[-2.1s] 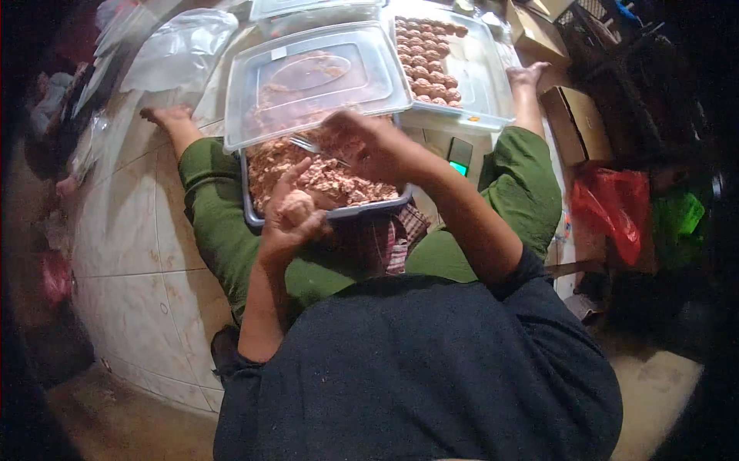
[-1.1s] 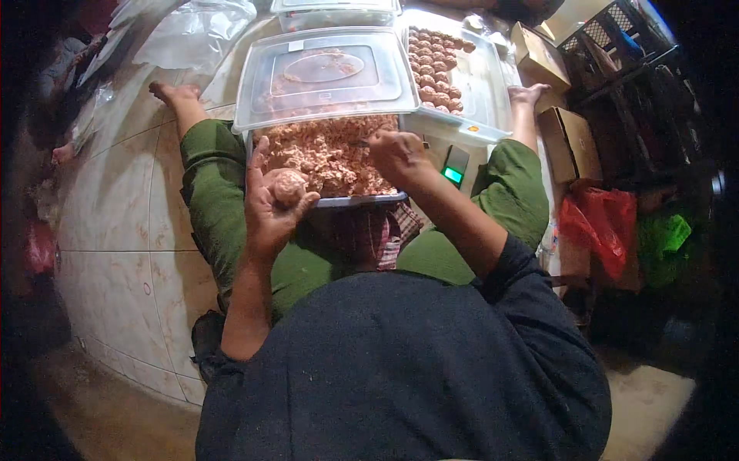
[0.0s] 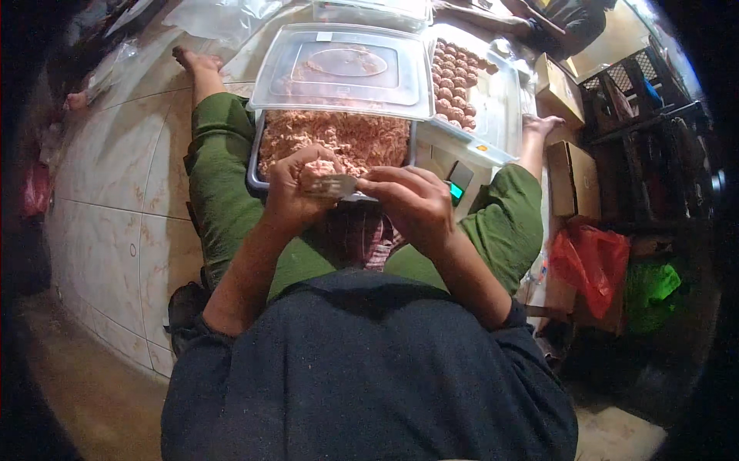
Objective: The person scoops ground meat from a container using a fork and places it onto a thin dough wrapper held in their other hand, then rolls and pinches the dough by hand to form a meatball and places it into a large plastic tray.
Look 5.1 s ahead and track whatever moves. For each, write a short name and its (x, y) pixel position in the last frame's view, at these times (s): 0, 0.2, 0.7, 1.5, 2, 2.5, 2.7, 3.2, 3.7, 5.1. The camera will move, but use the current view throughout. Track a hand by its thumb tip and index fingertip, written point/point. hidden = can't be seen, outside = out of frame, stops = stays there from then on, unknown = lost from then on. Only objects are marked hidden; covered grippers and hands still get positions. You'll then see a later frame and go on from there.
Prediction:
metal fork: (350, 184) (361, 173) (370, 176) (353, 176) (357, 179) (356, 175) (369, 141) (361, 152) stops
meat-filled dough wrapper: (320, 174) (321, 173) (327, 172) (313, 167) (319, 169) (313, 168) (313, 163) (401, 148) (475, 96) hidden
left hand: (347, 185)/(337, 175) (342, 181)/(332, 170) (350, 180)/(299, 110) (344, 176)/(328, 140) (340, 182)/(336, 164) (338, 180)/(329, 149) (340, 172)/(313, 122) (342, 169)/(334, 131) (201, 119)/(185, 120) (199, 132)/(194, 127)
right hand: (381, 197)/(368, 185) (383, 187)/(373, 175) (387, 199)/(380, 184) (379, 197)/(370, 180) (378, 198)/(366, 183) (384, 189)/(369, 175) (392, 168)/(380, 140) (392, 163)/(408, 113) (470, 101)/(486, 81) (423, 166)/(424, 161)

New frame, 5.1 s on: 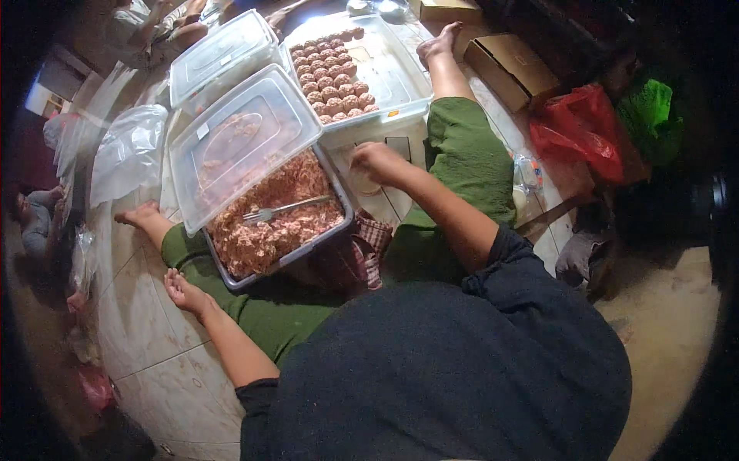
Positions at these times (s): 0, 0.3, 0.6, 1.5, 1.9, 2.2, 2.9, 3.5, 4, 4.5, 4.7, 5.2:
metal fork: (286, 207) (286, 207) (286, 207) (284, 202) (335, 157) (339, 145) (321, 161) (307, 150) (279, 196) (286, 202) (277, 219) (272, 224)
round dough wrapper: (365, 182) (371, 175) (366, 173) (241, 261) (233, 263) (232, 260) (228, 259) (222, 265) (237, 252) (265, 232) (265, 233) (255, 243)
left hand: (174, 275)/(168, 273) (183, 267)/(175, 266) (187, 273)/(179, 273) (246, 262)/(238, 259) (225, 261)/(225, 251) (221, 258)/(223, 240) (226, 260)/(219, 239) (216, 265)/(212, 247) (226, 252)/(225, 235) (233, 234)/(249, 208) (233, 229)/(254, 202) (220, 239)/(237, 216)
right hand: (351, 171)/(350, 166) (369, 167)/(369, 161) (370, 167)/(371, 158) (294, 199)/(286, 191) (340, 154)/(340, 152) (333, 150)/(344, 149) (311, 178)/(319, 171) (287, 162)/(295, 156) (275, 203)/(279, 197) (283, 207)/(288, 202) (276, 221)/(280, 209) (272, 228)/(274, 220)

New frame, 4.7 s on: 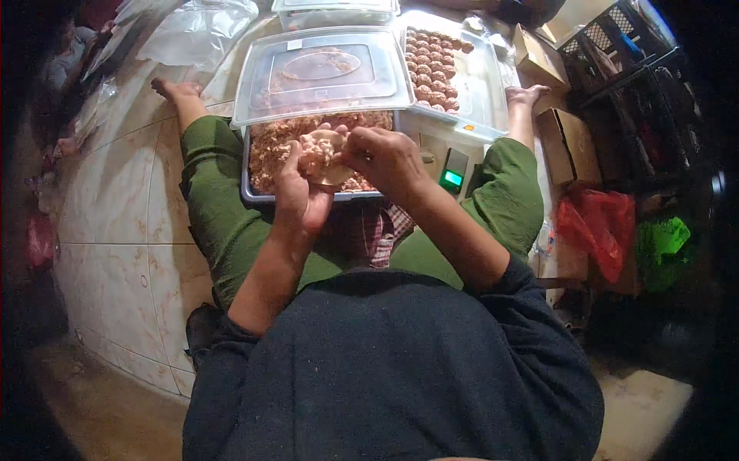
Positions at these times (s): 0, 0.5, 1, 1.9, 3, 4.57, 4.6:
metal fork: (344, 153) (336, 156) (345, 156) (341, 161) (370, 144) (338, 161) (338, 159)
round dough wrapper: (324, 160) (308, 165) (310, 176) (299, 165) (262, 165) (298, 156) (298, 155)
left hand: (293, 141)/(327, 128) (272, 144)/(301, 131) (265, 148)/(313, 143) (239, 149)/(300, 137) (231, 157)/(257, 142) (262, 156)/(290, 138) (261, 157)/(289, 139)
right hand: (345, 154)/(355, 147) (338, 159)/(342, 153) (352, 157)/(357, 152) (342, 165)/(349, 162) (355, 150)/(358, 151) (334, 165)/(340, 156) (336, 162)/(344, 152)

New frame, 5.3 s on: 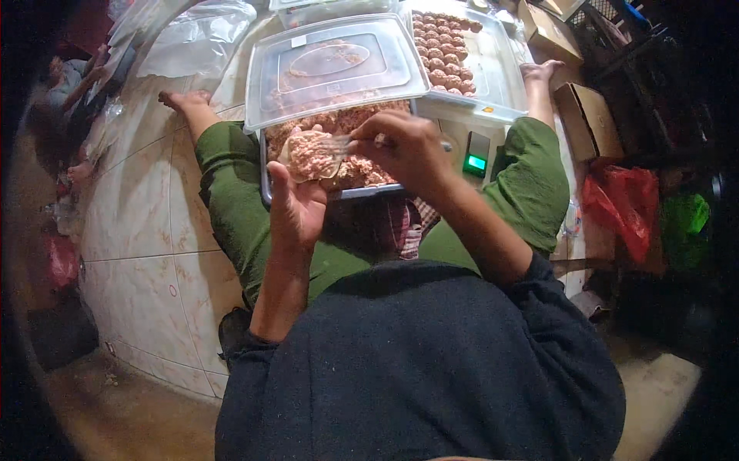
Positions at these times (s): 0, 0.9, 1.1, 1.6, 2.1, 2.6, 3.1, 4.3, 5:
metal fork: (356, 144) (400, 110) (389, 118) (390, 152) (371, 155) (394, 148) (396, 148) hidden (376, 167)
round dough wrapper: (311, 156) (350, 148) (330, 142) (365, 167) (335, 154) (362, 155) (368, 150) (336, 164) (343, 158)
left hand: (279, 159)/(302, 134) (343, 183)/(313, 117) (361, 155)/(336, 95) (413, 176)/(380, 109) (385, 153)/(323, 115) (409, 160)/(312, 94) (431, 198)/(310, 114) (408, 167)/(285, 100) (372, 160)/(369, 154)
right hand: (354, 148)/(362, 137) (387, 140)/(375, 143) (385, 148)/(361, 149) (394, 166)/(393, 148) (369, 176)/(372, 171) (396, 160)/(392, 143) (390, 171)/(394, 153) (368, 188)/(361, 180) (394, 176)/(394, 161)

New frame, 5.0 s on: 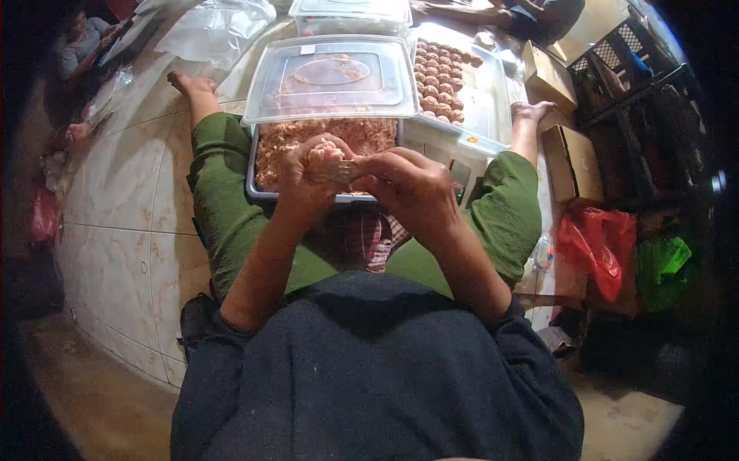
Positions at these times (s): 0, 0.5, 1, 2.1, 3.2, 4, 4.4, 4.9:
metal fork: (352, 171) (362, 163) (401, 103) (354, 176) (339, 178) (346, 188) (345, 183) (354, 173)
round dough wrapper: (326, 160) (328, 168) (324, 167) (321, 181) (321, 172) (325, 183) stops
left hand: (351, 166)/(349, 159) (336, 164)/(332, 161) (354, 180)/(335, 145) (348, 181)/(335, 175) (345, 183)/(336, 167) (348, 181)/(329, 133) (344, 188)/(335, 173) (347, 181)/(333, 173)
right hand: (368, 181)/(369, 167) (382, 173)/(382, 167) (410, 128)/(408, 113) (379, 184)/(368, 170) (371, 196)/(350, 176) (363, 202)/(356, 189) (366, 189)/(359, 176) (375, 185)/(368, 172)

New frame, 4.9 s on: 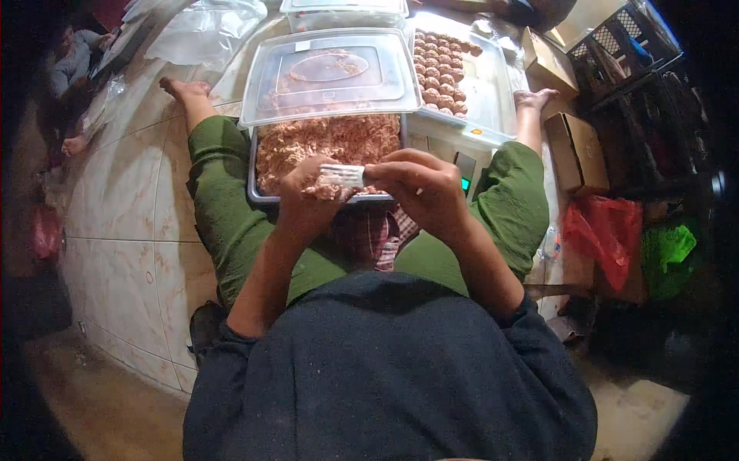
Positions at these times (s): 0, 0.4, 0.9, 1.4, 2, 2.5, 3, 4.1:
metal fork: (359, 175) (368, 179) (350, 187) (359, 178) (354, 184) (352, 182) (392, 138) (355, 179)
round dough wrapper: (328, 183) (332, 187) (327, 189) (327, 186) (330, 182) (327, 185) (298, 174) (321, 184)
left hand: (351, 182)/(336, 174) (356, 190)/(341, 176) (352, 190)/(324, 135) (349, 194)/(336, 180) (351, 183)/(320, 132) (340, 186)/(333, 177) (322, 182)/(282, 127) (345, 183)/(336, 177)
right hand: (382, 186)/(373, 173) (399, 187)/(385, 171) (371, 207)/(360, 190) (374, 196)/(365, 181) (375, 199)/(365, 186) (370, 193)/(363, 182) (400, 140)/(402, 136) (374, 179)/(371, 169)

